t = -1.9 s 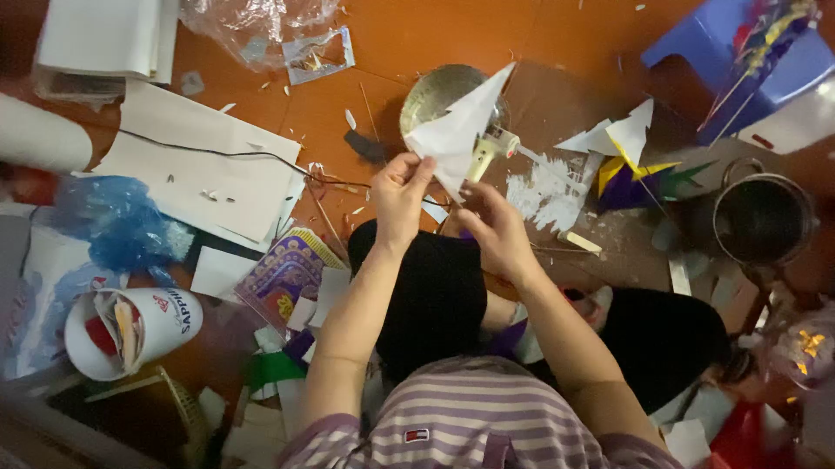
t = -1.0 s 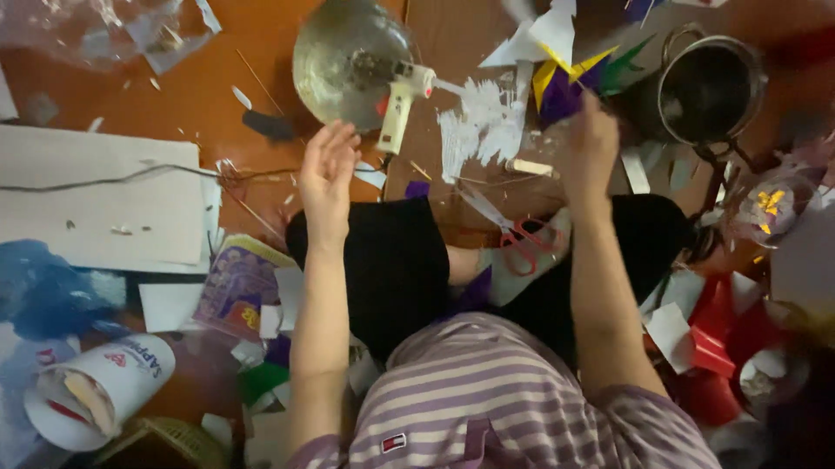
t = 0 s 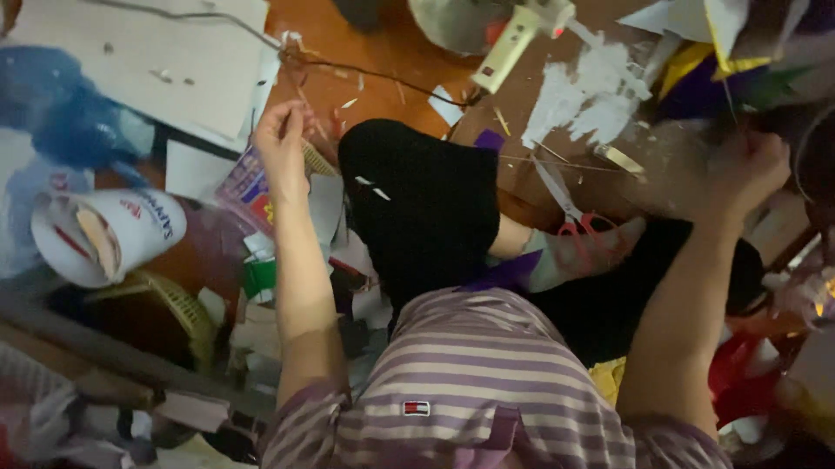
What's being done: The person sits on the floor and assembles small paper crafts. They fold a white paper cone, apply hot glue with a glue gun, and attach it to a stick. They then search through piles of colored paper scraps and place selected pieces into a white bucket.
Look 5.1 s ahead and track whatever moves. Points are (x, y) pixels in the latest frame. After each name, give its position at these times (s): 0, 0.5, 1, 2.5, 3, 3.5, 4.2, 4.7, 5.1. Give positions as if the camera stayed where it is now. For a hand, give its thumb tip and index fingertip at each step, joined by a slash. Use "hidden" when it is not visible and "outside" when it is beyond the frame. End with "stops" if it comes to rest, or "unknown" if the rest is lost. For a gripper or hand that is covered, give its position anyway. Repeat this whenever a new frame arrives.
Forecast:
white paper flag on a stick: (725, 23) hidden hidden outside stops
white and purple paper flag: (509, 274) (509, 274) (527, 263) (477, 173) (475, 172) (475, 177) outside outside outside
hot glue gun: (524, 29) (524, 29) (524, 29) (524, 29) (524, 29) (524, 29) (522, 18) outside (421, 21)
left hand: (296, 107)/(300, 102) (508, 224)/(518, 219) (537, 277)/(513, 264) (462, 141)/(469, 127) (446, 144)/(456, 135) (465, 166)/(471, 157) outside outside outside
right hand: (741, 141)/(744, 141) (744, 162)/(739, 179) (739, 183)/(740, 172) (487, 143)/(486, 140) (487, 144)/(490, 148) (483, 140)/(482, 148) outside/(491, 4) (443, 78)/(450, 73) (415, 95)/(419, 68)

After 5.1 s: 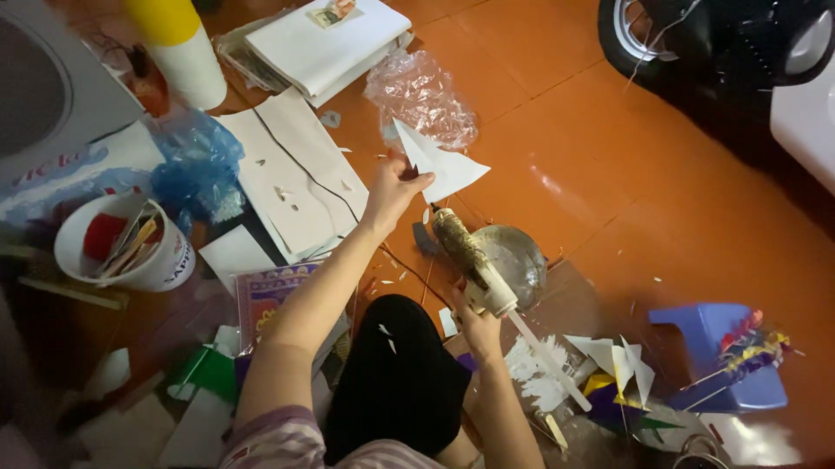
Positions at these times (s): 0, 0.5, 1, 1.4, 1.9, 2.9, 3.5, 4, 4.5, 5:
white and purple paper flag: (438, 164) (439, 167) (434, 178) (428, 189) (461, 255) (503, 283) (524, 282) (539, 277) (541, 267) (532, 267)
thin red stick: hidden hidden hidden hidden hidden hidden (576, 378) (553, 347) (547, 337) (546, 336)
hot glue gun: (476, 264) (484, 261) (506, 255) (526, 260) (537, 298) stops
left hand: (443, 173)/(425, 183) (445, 176)/(424, 186) (439, 190)/(420, 199) (423, 202)/(411, 201) (452, 254)/(447, 252) (499, 286)/(492, 279) (519, 287)/(510, 279) (510, 247)/(522, 261) (528, 305)/(541, 285) (518, 296)/(530, 285)
right hand: (454, 296)/(462, 285) (452, 297)/(458, 284) (472, 293)/(478, 285) (506, 262)/(507, 262) (536, 331)/(535, 341) (600, 442)/(601, 419) (566, 370)/(566, 368) (567, 358)/(567, 357) (560, 350)/(558, 348) (561, 359)/(554, 348)

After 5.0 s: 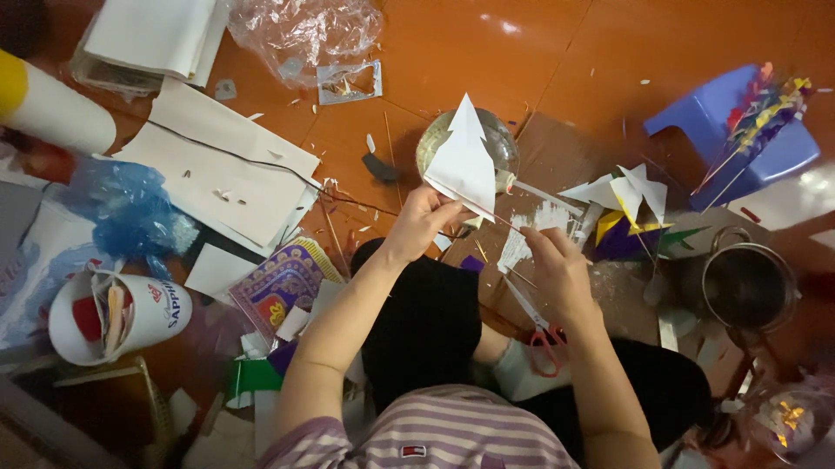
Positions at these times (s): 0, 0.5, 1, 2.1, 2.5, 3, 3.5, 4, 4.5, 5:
white and purple paper flag: (463, 162) (472, 162) (503, 178) (649, 151) (665, 177) (774, 87) (722, 93) (701, 90) outside hidden
thin red stick: (509, 225) (505, 236) (516, 237) (662, 242) (661, 244) (684, 190) (642, 177) (629, 207) (794, 164) hidden
bunch of yellow and white paper flags: (608, 194) (608, 194) (608, 194) (608, 194) (608, 194) (679, 114) (639, 96) (579, 126) (811, 75) (754, 68)
small purple paper piece: hidden hidden hidden hidden hidden (654, 165) (619, 152) (608, 201) (611, 177) (627, 185)
left hand: (459, 201)/(469, 182) (474, 201)/(481, 193) (492, 208)/(488, 212) (409, 176)/(412, 163) (387, 231)/(391, 227) (403, 234)/(407, 231) (405, 233)/(409, 229) (611, 222)/(595, 217) (602, 209)/(595, 203) (607, 220)/(604, 208)
right hand: (532, 241)/(522, 233) (521, 264)/(513, 242) (484, 230)/(491, 211) (642, 272)/(660, 280) (649, 282)/(659, 280) (638, 226)/(636, 222) (609, 222)/(605, 212) (615, 262)/(602, 262) (751, 221)/(760, 197) (707, 180)/(740, 172)

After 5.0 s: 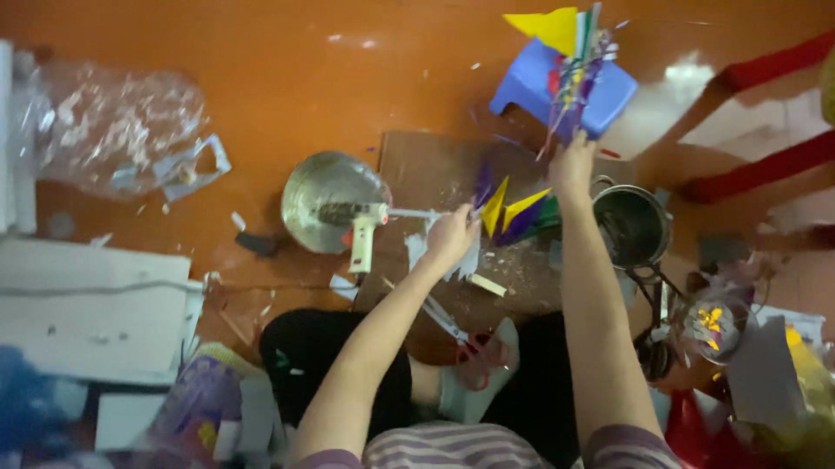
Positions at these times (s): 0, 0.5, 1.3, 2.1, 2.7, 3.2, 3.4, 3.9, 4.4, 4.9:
purple patterned paper packet: (202, 404) (202, 404) (202, 404) (202, 404) (202, 404) (202, 404) (202, 404) (202, 404) (208, 403) outside
left hand: (479, 225)/(474, 213) (220, 402)/(222, 400) (240, 409)/(236, 401) outside outside outside outside outside (212, 439)/(198, 451) outside
right hand: (558, 146)/(581, 130) (501, 221)/(513, 233) (415, 351)/(425, 359) (406, 370)/(398, 358) (413, 351)/(419, 353) (410, 351)/(413, 351) (420, 345)/(425, 345) (420, 338)/(427, 340) (414, 344)/(421, 347) (413, 353)/(417, 355)

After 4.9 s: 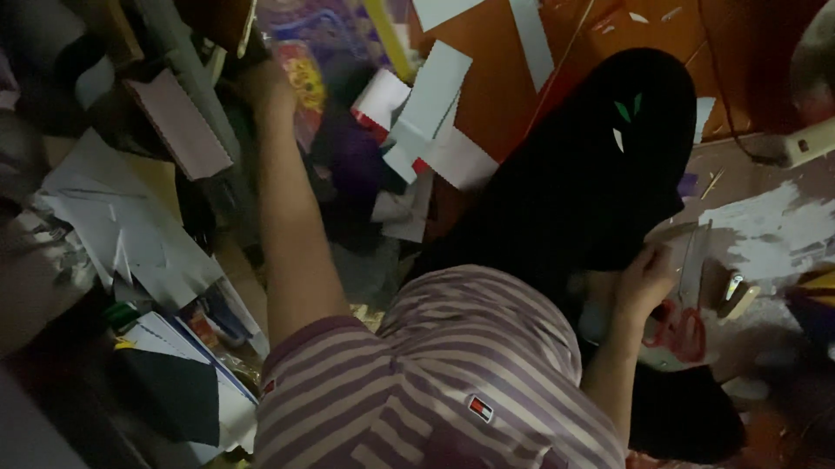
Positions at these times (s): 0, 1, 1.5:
purple patterned paper packet: (333, 52) (319, 39) (312, 33)
red and white paper scrap: (381, 104) (408, 95) (355, 89)
left hand: (272, 60)/(289, 80) (359, 90)/(356, 90) (281, 103)/(280, 110)

